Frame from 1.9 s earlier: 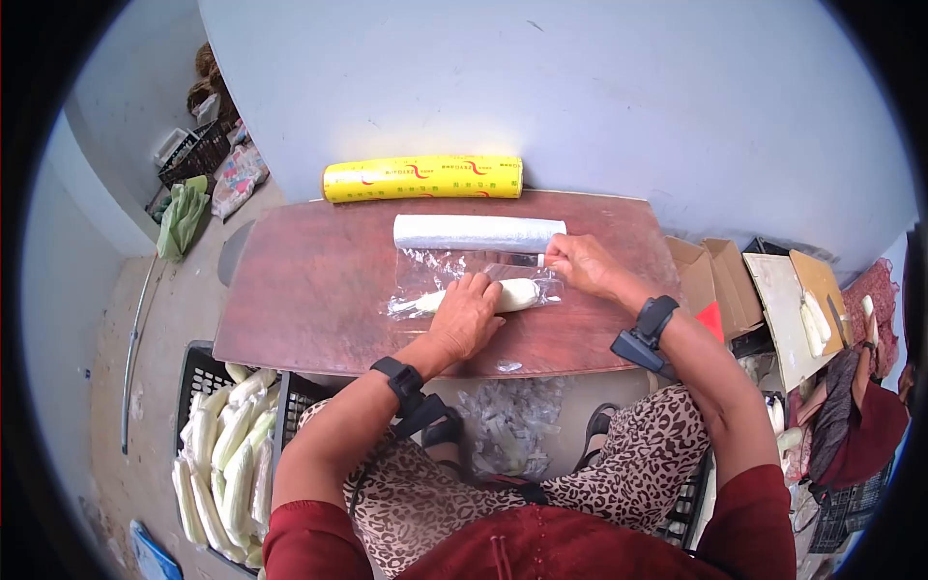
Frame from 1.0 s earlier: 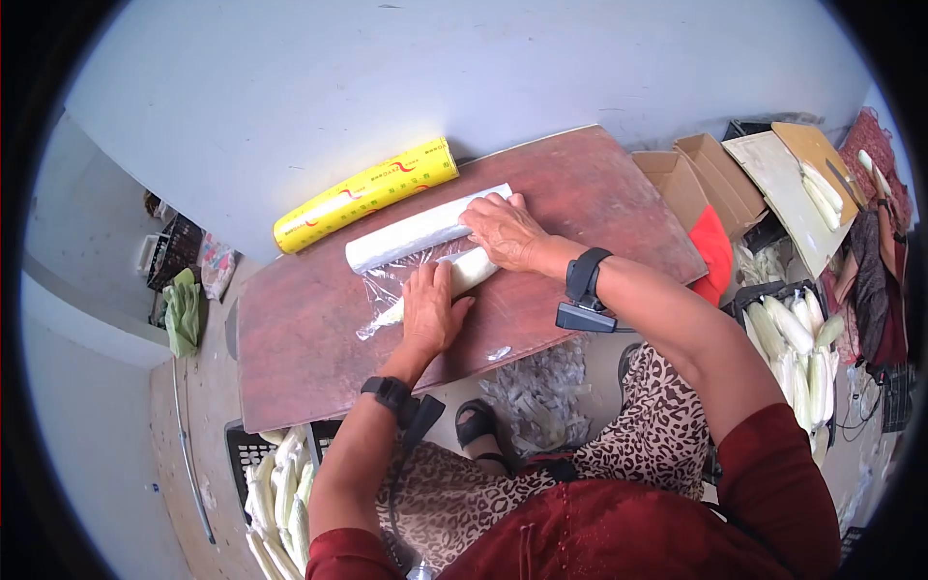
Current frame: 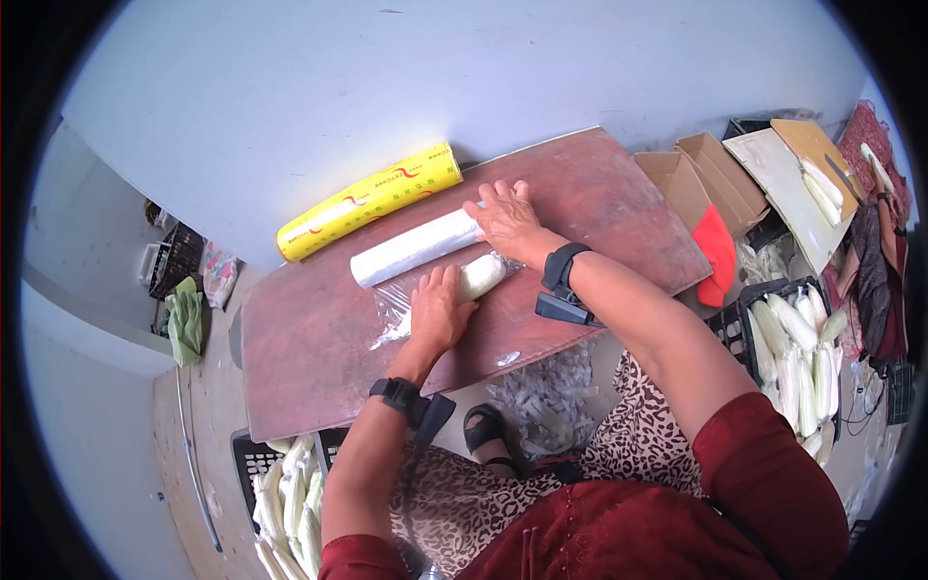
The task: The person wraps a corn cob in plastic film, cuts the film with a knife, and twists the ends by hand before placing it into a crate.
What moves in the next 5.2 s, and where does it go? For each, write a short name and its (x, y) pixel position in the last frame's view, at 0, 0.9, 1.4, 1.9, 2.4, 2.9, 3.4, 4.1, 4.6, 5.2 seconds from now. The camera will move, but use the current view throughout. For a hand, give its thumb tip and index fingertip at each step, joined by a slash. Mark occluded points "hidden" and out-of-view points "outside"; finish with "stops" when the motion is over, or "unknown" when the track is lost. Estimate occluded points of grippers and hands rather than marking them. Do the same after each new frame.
pale corn cob: (452, 293) (476, 341) (478, 343) (474, 344) (475, 360) (478, 407) (467, 391) (447, 357) (474, 338) (460, 314)
left hand: (470, 307)/(457, 273) (487, 363)/(490, 325) (491, 363)/(487, 322) (482, 369)/(476, 326) (476, 384)/(472, 343) (486, 426)/(477, 405) (478, 402)/(481, 382) (455, 351)/(466, 344) (454, 350)/(481, 333) (432, 318)/(480, 314)
right hand: (479, 233)/(474, 215) (483, 231)/(472, 215) (463, 243)/(455, 218) (433, 293)/(398, 249) (430, 291)/(394, 235) (431, 289)/(395, 235) (436, 263)/(408, 237) (505, 349)/(450, 311) (549, 278)/(527, 264) (556, 255)/(530, 199)

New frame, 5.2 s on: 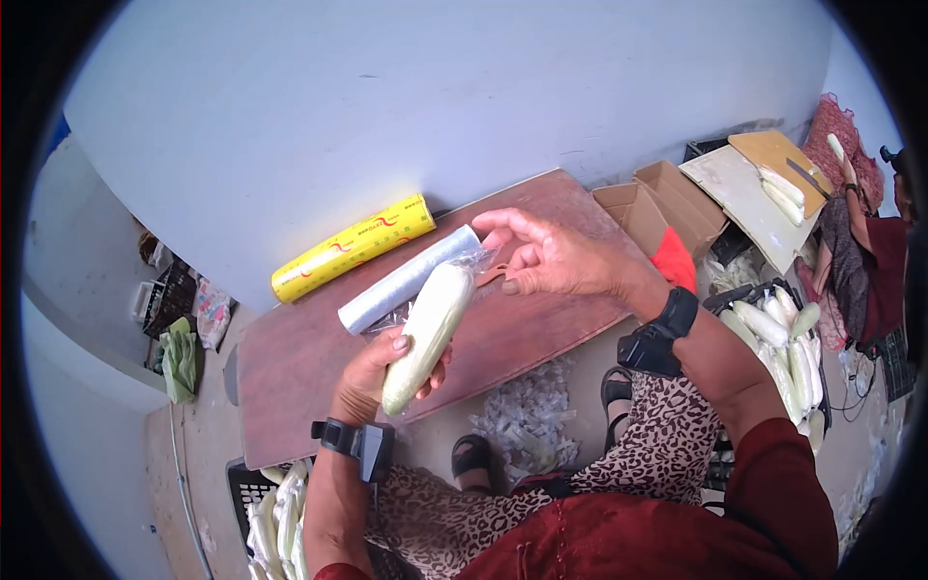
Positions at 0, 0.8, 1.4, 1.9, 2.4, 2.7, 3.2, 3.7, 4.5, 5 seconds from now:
pale corn cob: (428, 333) (451, 323) (436, 330) (437, 336) (433, 335) (429, 338) (435, 343) (442, 344) (437, 341) (431, 343)
left hand: (403, 335)/(446, 335) (454, 342)/(465, 328) (417, 342)/(455, 333) (419, 342)/(453, 334) (427, 345)/(448, 329) (433, 354)/(439, 331) (446, 362)/(447, 339) (448, 356)/(449, 330) (433, 339)/(442, 331) (432, 339)/(440, 331)
right hand: (498, 279)/(478, 236) (486, 233)/(488, 238) (474, 294)/(446, 245) (468, 274)/(457, 265) (507, 193)/(499, 199) (469, 270)/(470, 258) (466, 286)/(479, 291) (468, 286)/(471, 283) (477, 277)/(476, 272) (464, 290)/(464, 283)

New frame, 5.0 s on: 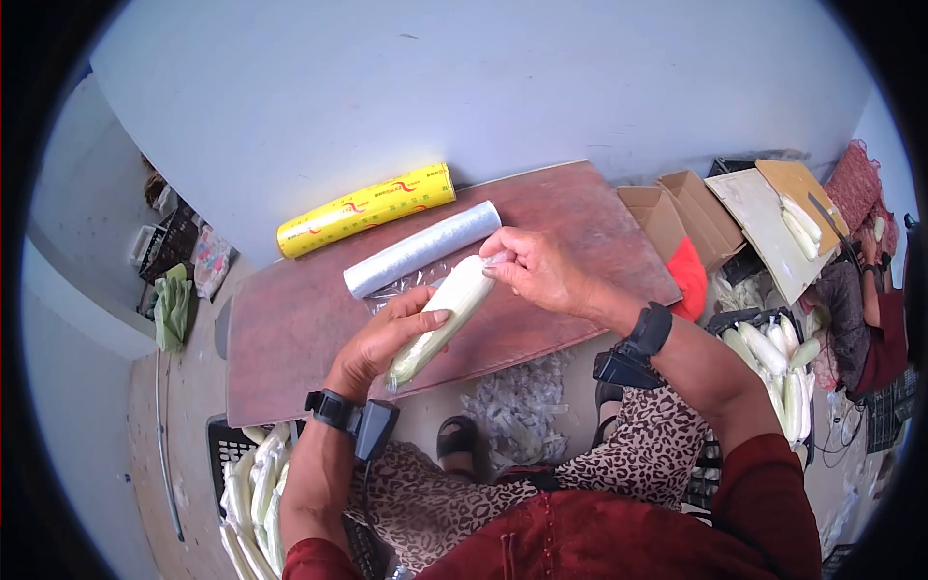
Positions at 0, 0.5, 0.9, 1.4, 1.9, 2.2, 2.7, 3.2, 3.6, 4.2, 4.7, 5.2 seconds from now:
right hand: (487, 266)/(487, 259) (486, 257)/(488, 254) (480, 261)/(489, 250) (484, 252)/(489, 252) (494, 238)/(494, 237) (489, 229)/(498, 231) (484, 254)/(489, 259) (496, 223)/(501, 232) (477, 246)/(488, 254) (487, 251)/(492, 248) (489, 257)/(494, 249) (486, 242)/(502, 239)

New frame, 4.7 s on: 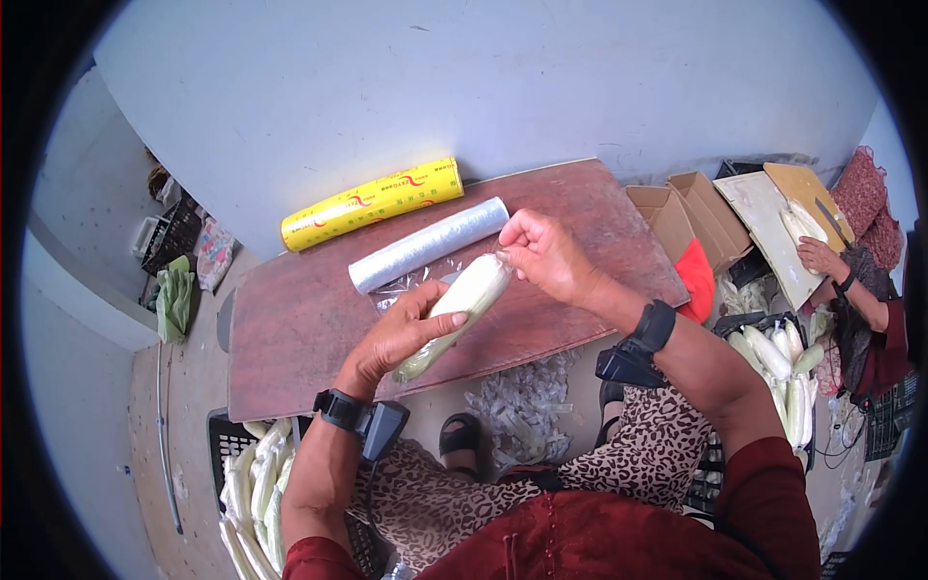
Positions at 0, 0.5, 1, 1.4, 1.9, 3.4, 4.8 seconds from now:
right hand: (500, 254)/(505, 247) (497, 239)/(513, 236) (497, 251)/(501, 258) (497, 256)/(500, 260) (496, 256)/(500, 260) (491, 279)/(495, 262) (492, 280)/(497, 266)

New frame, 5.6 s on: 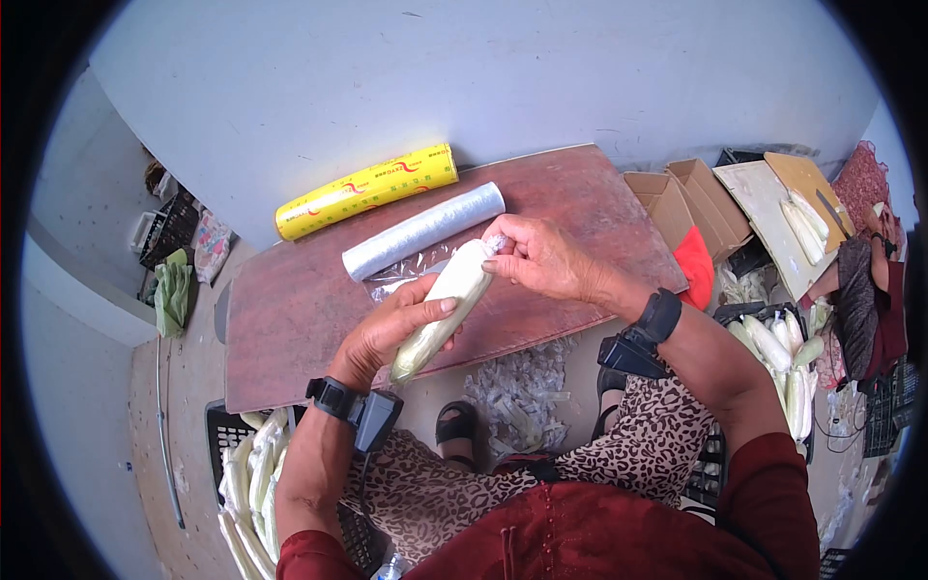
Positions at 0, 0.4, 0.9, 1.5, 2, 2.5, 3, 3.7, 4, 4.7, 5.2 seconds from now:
pale corn cob: (445, 307) (447, 310) (451, 311) (451, 310) (447, 299) (442, 285) (449, 288) (454, 312) (461, 317) (457, 330) (447, 313)
left hand: (456, 301)/(464, 295) (456, 303)/(465, 294) (459, 303)/(469, 294) (461, 301)/(470, 293) (450, 297)/(464, 276) (465, 303)/(448, 266) (470, 309)/(452, 271) (464, 309)/(469, 286) (497, 328)/(474, 283) (486, 321)/(485, 294) (482, 306)/(465, 280)
right hand: (486, 265)/(491, 250) (489, 265)/(491, 252) (494, 263)/(494, 252) (493, 261)/(493, 250) (499, 213)/(494, 213) (498, 211)/(505, 246) (500, 227)/(505, 232) (489, 250)/(495, 253) (493, 248)/(501, 252) (494, 268)/(497, 267) (497, 245)/(498, 240)

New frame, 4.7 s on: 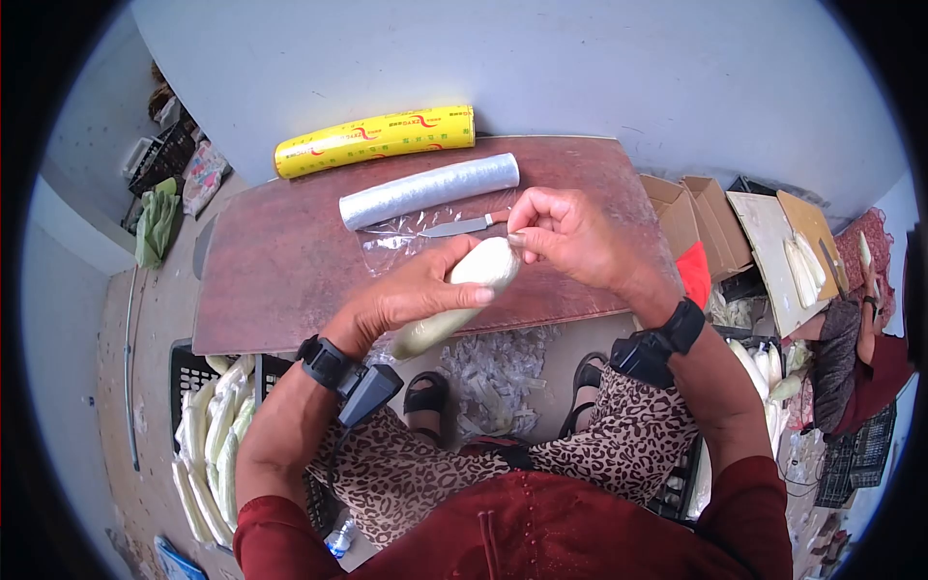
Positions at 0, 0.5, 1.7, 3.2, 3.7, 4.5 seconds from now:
pale corn cob: (460, 296) (452, 275) (460, 285) (443, 259) (465, 279) (449, 277)
left hand: (496, 291)/(494, 263) (493, 274)/(476, 245) (491, 269)/(486, 246) (487, 275)/(477, 219) (483, 235)/(490, 231) (483, 247)/(480, 222)
right hand: (512, 237)/(515, 236) (519, 213)/(519, 209) (511, 224)/(511, 223) (503, 224)/(507, 243) (518, 214)/(514, 210) (514, 221)/(497, 210)

